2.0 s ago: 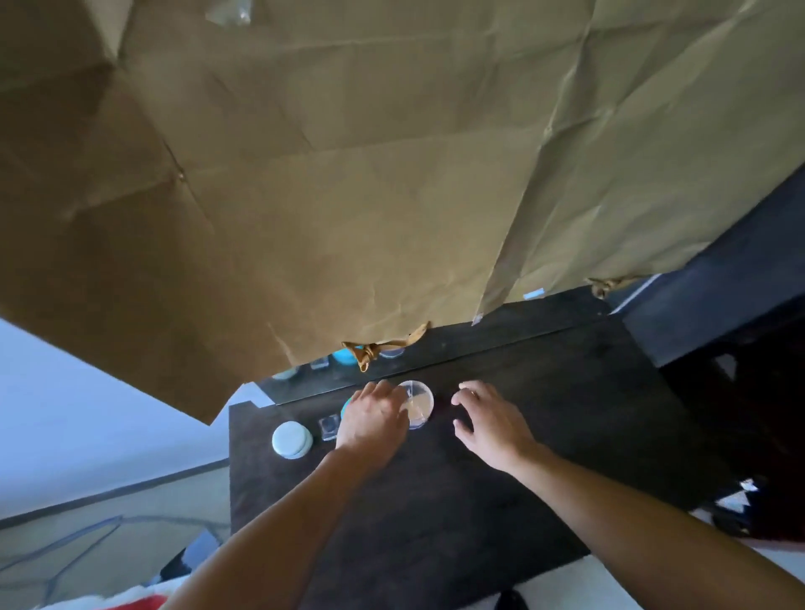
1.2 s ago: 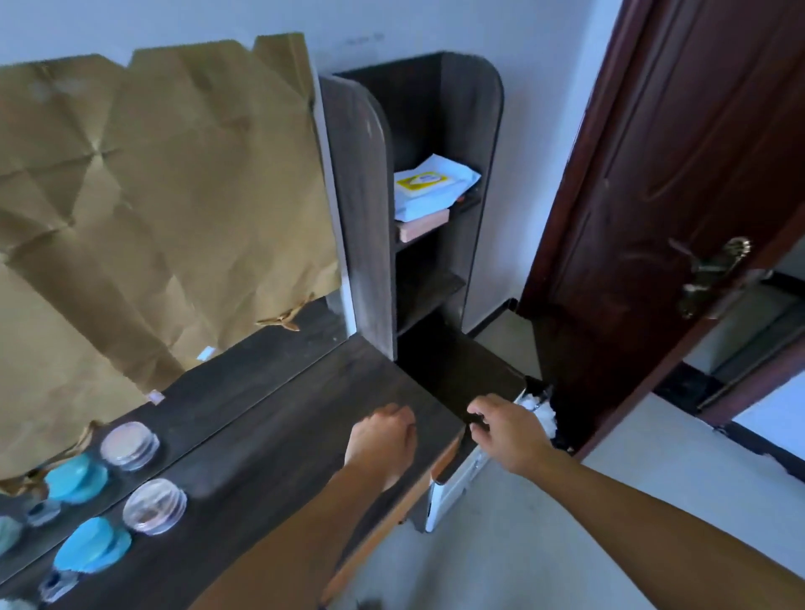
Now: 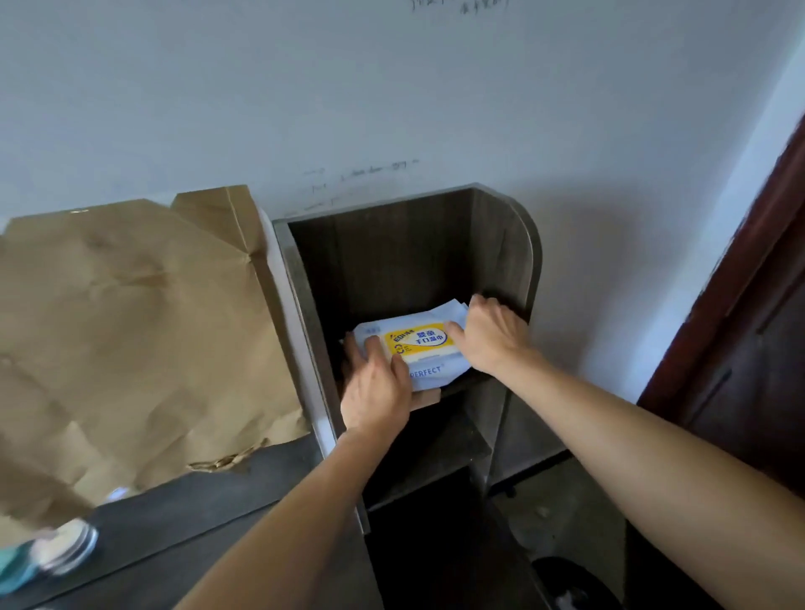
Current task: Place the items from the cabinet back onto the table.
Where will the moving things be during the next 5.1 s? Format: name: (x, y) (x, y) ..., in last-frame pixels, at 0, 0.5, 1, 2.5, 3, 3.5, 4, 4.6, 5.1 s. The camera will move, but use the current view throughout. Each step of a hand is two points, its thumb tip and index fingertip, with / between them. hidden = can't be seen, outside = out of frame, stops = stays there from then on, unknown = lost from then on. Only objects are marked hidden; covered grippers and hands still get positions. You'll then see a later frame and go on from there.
blue wet wipes pack with yellow label: (415, 346) (413, 321) (432, 418) outside outside outside stops
flat pink rectangular box: (424, 397) (424, 397) (424, 397) (424, 397) (424, 397) (424, 397) (424, 397) (424, 397) (412, 381)
left hand: (396, 354)/(378, 345) (395, 336)/(374, 325) (378, 425)/(344, 394) outside outside outside outside (419, 431)/(414, 399) (429, 403)/(410, 356)
right hand: (446, 319)/(474, 311) (463, 273)/(458, 274) (479, 335)/(470, 338) outside outside outside outside (485, 451)/(485, 428) (462, 369)/(458, 347)

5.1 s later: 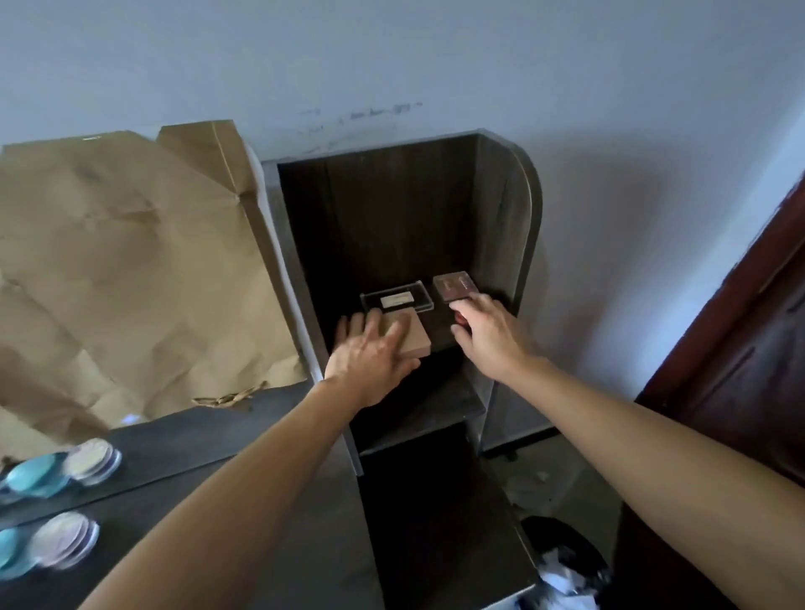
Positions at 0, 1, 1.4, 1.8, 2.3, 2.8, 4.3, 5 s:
flat pink rectangular box: (402, 335) (213, 541) outside outside outside outside hidden hidden
small round red jar: (460, 318) (322, 495) (186, 549) (130, 544) (69, 568) (52, 577) hidden hidden
clear and black rectangular case: (398, 299) (398, 299) (398, 299) hidden hidden hidden (411, 301) (393, 325)
left hand: (417, 357)/(403, 310) (229, 583)/(215, 512) outside/(62, 605) outside (24, 606)/outside outside (403, 315)/(397, 298) (403, 338)/(378, 319)
right hand: (454, 327)/(453, 304) (302, 516)/(313, 490) (169, 573)/(182, 548) (115, 560)/(129, 541) (69, 584)/(72, 566) (50, 600)/(63, 573) (465, 316)/(466, 303) (435, 304)/(441, 286)

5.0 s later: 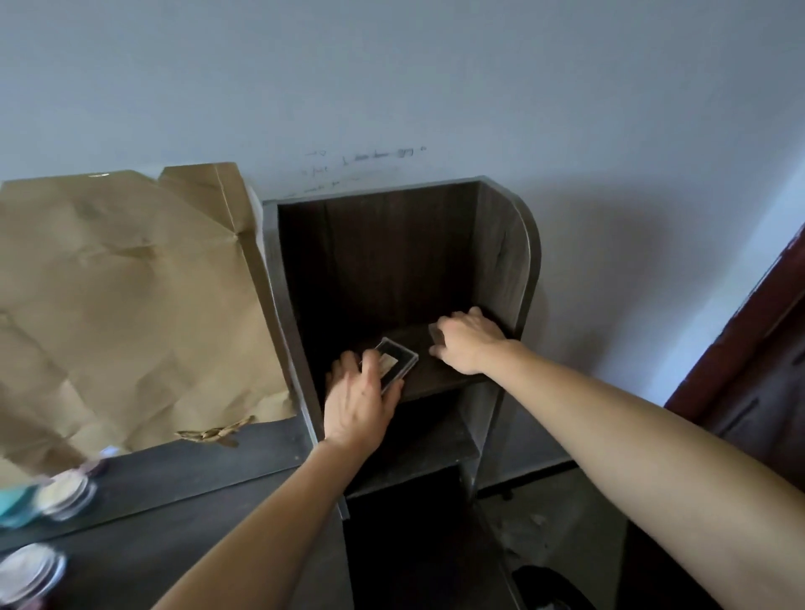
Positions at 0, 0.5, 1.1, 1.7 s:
clear and black rectangular case: (389, 363) (367, 409) (142, 609) outside
small square pink compact: (440, 335) (437, 363) (257, 541) (151, 574)
left hand: (397, 380)/(373, 359) (389, 436)/(350, 410) outside/(114, 584) outside/(47, 569)
right hand: (432, 344)/(439, 325) (422, 385)/(437, 343) (240, 582)/(257, 516) (124, 604)/(152, 545)

